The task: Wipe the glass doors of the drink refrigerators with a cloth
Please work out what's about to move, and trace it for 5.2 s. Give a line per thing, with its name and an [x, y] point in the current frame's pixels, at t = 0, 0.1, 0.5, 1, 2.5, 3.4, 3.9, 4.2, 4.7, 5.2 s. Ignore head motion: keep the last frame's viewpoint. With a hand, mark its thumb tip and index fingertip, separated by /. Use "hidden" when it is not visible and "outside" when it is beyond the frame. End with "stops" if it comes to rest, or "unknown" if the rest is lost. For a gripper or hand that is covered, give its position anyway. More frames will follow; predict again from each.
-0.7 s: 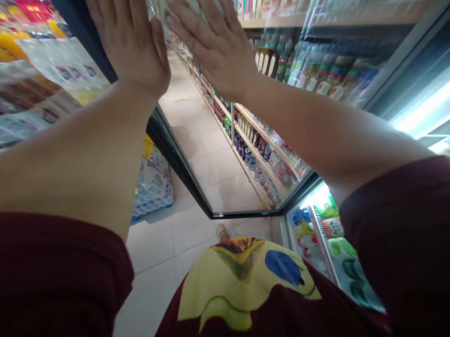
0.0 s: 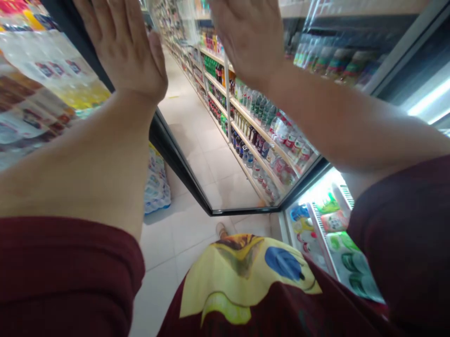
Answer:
crumpled grey-white cloth: [208, 39] [211, 44] [209, 11] [257, 23] hidden outside [198, 8] outside [203, 1] outside
black-framed glass refrigerator door: [246, 89] [247, 86] [252, 86] [256, 87] hidden hidden [260, 81] [257, 79] [249, 79] [249, 78]
left hand: [167, 38]/outside [164, 37]/outside [162, 39]/outside [157, 39]/outside unknown
right hand: [219, 38]/[199, 7] [220, 69]/[197, 52] [223, 48]/[193, 25] [262, 60]/[240, 37] outside [253, 22]/outside [212, 41]/[171, 8] [208, 32]/outside [218, 39]/[180, 10] [253, 37]/outside

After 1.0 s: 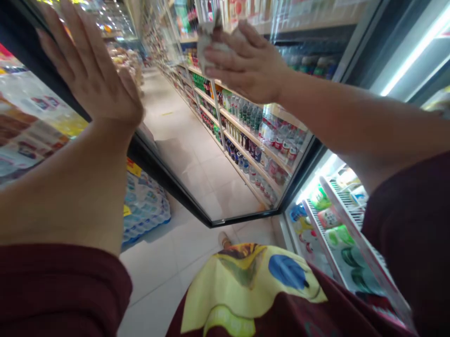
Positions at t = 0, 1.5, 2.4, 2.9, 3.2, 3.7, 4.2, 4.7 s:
crumpled grey-white cloth: [214, 47] hidden [206, 2] [157, 42] [149, 24] [160, 37] outside outside
black-framed glass refrigerator door: [229, 98] hidden hidden [231, 93] [227, 92] [219, 93] [219, 92] [220, 89]
right hand: [224, 76]/[202, 59] [296, 16]/outside [210, 46]/[185, 7] [173, 67]/[135, 45] [170, 60]/[125, 34] [178, 65]/[143, 45] [209, 60]/[182, 30] [204, 32]/outside

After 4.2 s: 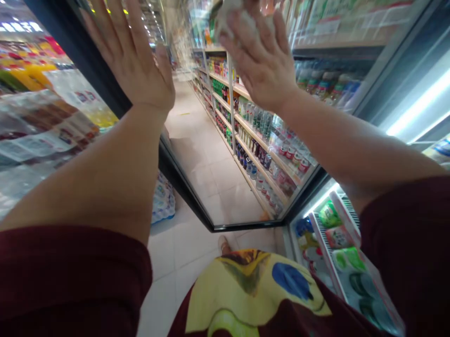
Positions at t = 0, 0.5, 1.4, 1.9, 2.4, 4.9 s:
crumpled grey-white cloth: [238, 22] outside [174, 41] [173, 71] [176, 1] [182, 7]
black-framed glass refrigerator door: [243, 101] [243, 99] [245, 97] [247, 101] [247, 98] [258, 93]
left hand: [168, 42]/outside [171, 49]/outside [148, 55]/outside [195, 85]/[182, 47] [180, 6]/outside [216, 81]/[215, 43]
right hand: [240, 73]/[220, 47] [239, 50]/[219, 9] [190, 91]/[162, 56] [269, 79]/[268, 34] [267, 88]/[271, 44] [265, 86]/[264, 44]

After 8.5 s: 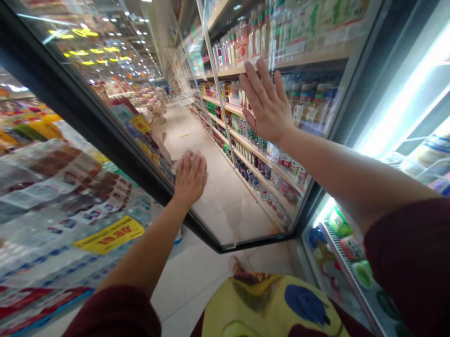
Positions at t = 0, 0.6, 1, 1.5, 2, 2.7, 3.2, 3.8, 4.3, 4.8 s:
crumpled grey-white cloth: [188, 167] [168, 167] [189, 167] [197, 143] [209, 132] [290, 137] [301, 155] [310, 137] [280, 136] [260, 129]
black-framed glass refrigerator door: [229, 114] [225, 113] [224, 113] [220, 112] [217, 116] [220, 118] [216, 117] [213, 118] [220, 118] [222, 118]
left hand: [200, 169]/[198, 151] [188, 167]/[176, 152] [201, 164]/[198, 150] [217, 150]/[204, 123] [193, 154]/[169, 119] [179, 145]/[158, 121] [180, 147]/[159, 121] [181, 147]/[162, 123] [182, 148]/[164, 124] [185, 146]/[164, 121]
right hand: [244, 111]/[236, 77] [243, 111]/[238, 79] [244, 111]/[238, 80] [244, 111]/[238, 78] [206, 162]/[194, 141] [277, 139]/[279, 121] [290, 152]/[299, 135] [295, 139]/[311, 119] [264, 145]/[265, 127] [243, 146]/[243, 125]

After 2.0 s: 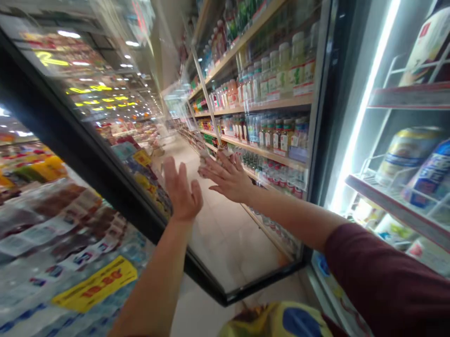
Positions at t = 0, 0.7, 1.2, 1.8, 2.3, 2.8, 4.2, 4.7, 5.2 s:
crumpled grey-white cloth: [212, 163] [281, 161] [294, 176] [298, 160] [273, 162] [254, 157] [213, 81] [216, 61] [210, 121]
left hand: [200, 183]/[181, 156] [187, 176]/[171, 158] [188, 177]/[172, 158] [188, 178]/[174, 159] [189, 178]/[175, 160] [192, 176]/[175, 157] [191, 174]/[177, 156] [191, 172]/[179, 155] [192, 172]/[181, 155]
right hand: [210, 189]/[199, 171] [270, 164]/[270, 149] [283, 175]/[289, 159] [285, 163]/[296, 146] [260, 170]/[259, 155] [242, 173]/[240, 155] [220, 102]/[205, 83] [218, 108]/[202, 88] [213, 139]/[194, 126]

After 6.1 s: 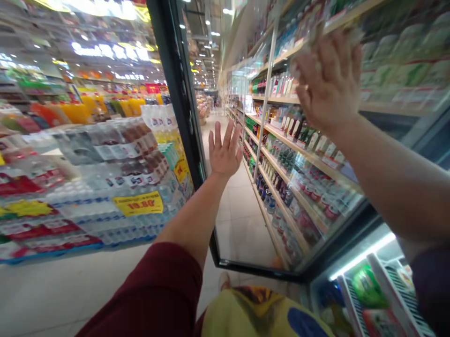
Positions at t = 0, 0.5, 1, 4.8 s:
crumpled grey-white cloth: [326, 54] [301, 83] [281, 100] [312, 176]
right hand: [288, 101]/[288, 70] [279, 111]/[279, 87] [272, 125]/[265, 108] [299, 182]/[316, 172]

